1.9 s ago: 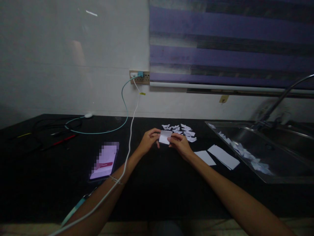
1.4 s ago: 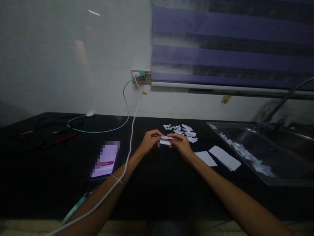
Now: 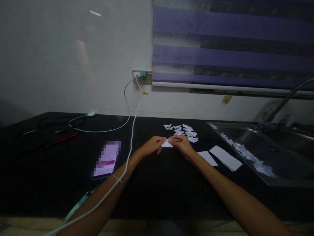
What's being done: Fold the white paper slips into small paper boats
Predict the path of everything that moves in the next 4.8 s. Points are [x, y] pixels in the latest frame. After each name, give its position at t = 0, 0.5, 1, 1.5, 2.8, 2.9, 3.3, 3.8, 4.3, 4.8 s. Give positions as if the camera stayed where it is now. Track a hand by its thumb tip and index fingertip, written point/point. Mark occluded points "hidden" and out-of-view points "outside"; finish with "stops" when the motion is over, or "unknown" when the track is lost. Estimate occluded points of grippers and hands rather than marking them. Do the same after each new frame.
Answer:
white paper slip: [167, 144] [167, 146] [168, 144] [167, 143] [170, 142] [170, 142] [170, 143] [171, 139] stops
right hand: [168, 140]/[168, 141] [168, 141]/[167, 142] [165, 149]/[163, 140] [170, 142]/[167, 142] [172, 138]/[169, 139] [172, 138]/[170, 140] [171, 138]/[170, 141] [170, 136]/[172, 133] [169, 138]/[170, 136] [169, 138]/[170, 136]

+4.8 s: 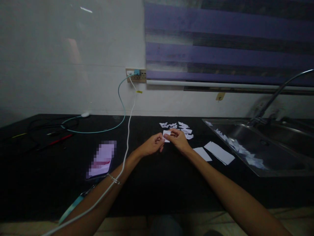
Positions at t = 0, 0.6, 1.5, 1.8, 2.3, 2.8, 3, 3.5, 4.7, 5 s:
white paper slip: [166, 136] [166, 135] [165, 133] [163, 137] [163, 138] [162, 139] stops
left hand: [166, 139]/[163, 143] [165, 138]/[163, 143] [163, 134]/[161, 141] [161, 130]/[161, 140] [163, 133]/[160, 142] [162, 134]/[159, 142] [162, 135]/[159, 142] stops
right hand: [164, 135]/[165, 134] [164, 135]/[165, 133] [164, 135]/[166, 138] [167, 138]/[160, 135] [164, 136]/[165, 132] [164, 137]/[163, 136] [164, 139]/[160, 139] [166, 141]/[160, 142] [166, 141]/[159, 143] [162, 139]/[160, 138]

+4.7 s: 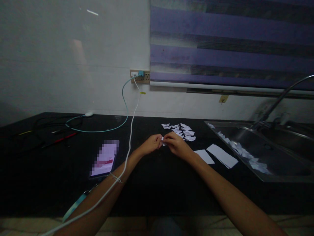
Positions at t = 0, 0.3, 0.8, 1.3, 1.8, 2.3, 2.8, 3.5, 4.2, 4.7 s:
white paper slip: [163, 140] [162, 140] [164, 141] [164, 140] [163, 143] [165, 148] [166, 146] [162, 134] [162, 132] [161, 131]
left hand: [164, 136]/[161, 145] [162, 136]/[162, 142] [164, 136]/[161, 143] [165, 137]/[161, 142] [166, 138]/[160, 144] [167, 142]/[163, 150] [168, 142]/[161, 153] [167, 136]/[162, 145] [165, 134]/[162, 143] [163, 130]/[161, 141]
right hand: [168, 143]/[162, 144] [164, 140]/[163, 139] [164, 140]/[165, 144] [163, 140]/[163, 138] [164, 141]/[166, 141] [165, 141]/[170, 137] [166, 137]/[169, 136] [166, 139]/[162, 130] [168, 139]/[161, 134] [166, 140]/[159, 134]

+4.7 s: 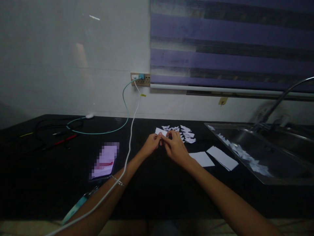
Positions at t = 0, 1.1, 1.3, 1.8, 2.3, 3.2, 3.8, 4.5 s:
left hand: [163, 132]/[161, 143] [163, 134]/[164, 137] [163, 134]/[164, 139] [163, 132]/[163, 133] [164, 132]/[162, 139] [160, 131]/[160, 129] [162, 130]/[162, 139] [163, 137]/[161, 137]
right hand: [166, 142]/[159, 136] [168, 136]/[167, 135] [168, 135]/[167, 134] [170, 133]/[168, 133] [169, 134]/[170, 134] [168, 136]/[173, 135] [167, 135]/[169, 135] [165, 143]/[164, 143]

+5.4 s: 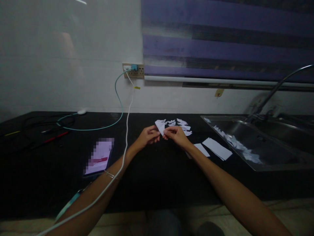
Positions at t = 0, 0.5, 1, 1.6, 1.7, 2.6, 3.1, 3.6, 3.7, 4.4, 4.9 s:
white paper slip: [161, 127] [159, 131] [157, 127] [158, 128] [158, 128] [158, 131] [157, 128] [159, 127] [158, 127] [160, 137] [162, 139]
left hand: [161, 133]/[162, 132] [163, 134]/[161, 140] [161, 129]/[157, 137] [161, 130]/[159, 138] [161, 130]/[159, 138] [160, 130]/[157, 137] [159, 127]/[156, 134] [159, 124]/[160, 126] [158, 123]/[160, 125] [161, 132]/[161, 138] [163, 136]/[163, 142]

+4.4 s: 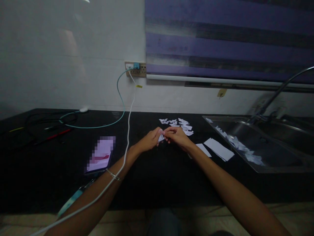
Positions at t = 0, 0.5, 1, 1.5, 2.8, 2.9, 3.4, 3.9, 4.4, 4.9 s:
white paper slip: [161, 136] [163, 138] [161, 132] [161, 132] [162, 131] [162, 132] [164, 131] [164, 130] [163, 135] [162, 137]
left hand: [162, 131]/[162, 137] [164, 135]/[164, 141] [162, 130]/[160, 136] [161, 130]/[160, 135] [160, 133]/[160, 136] [160, 132]/[160, 136] [161, 134]/[161, 136] [161, 126]/[163, 134] [164, 131]/[163, 142] [164, 132]/[164, 144]
right hand: [162, 132]/[164, 135] [166, 137]/[166, 138] [167, 128]/[166, 129] [161, 131]/[160, 130] [160, 133]/[161, 129] [161, 132]/[163, 128] [166, 133]/[165, 136] [166, 132]/[163, 134] [164, 134]/[163, 136] [162, 132]/[163, 136]

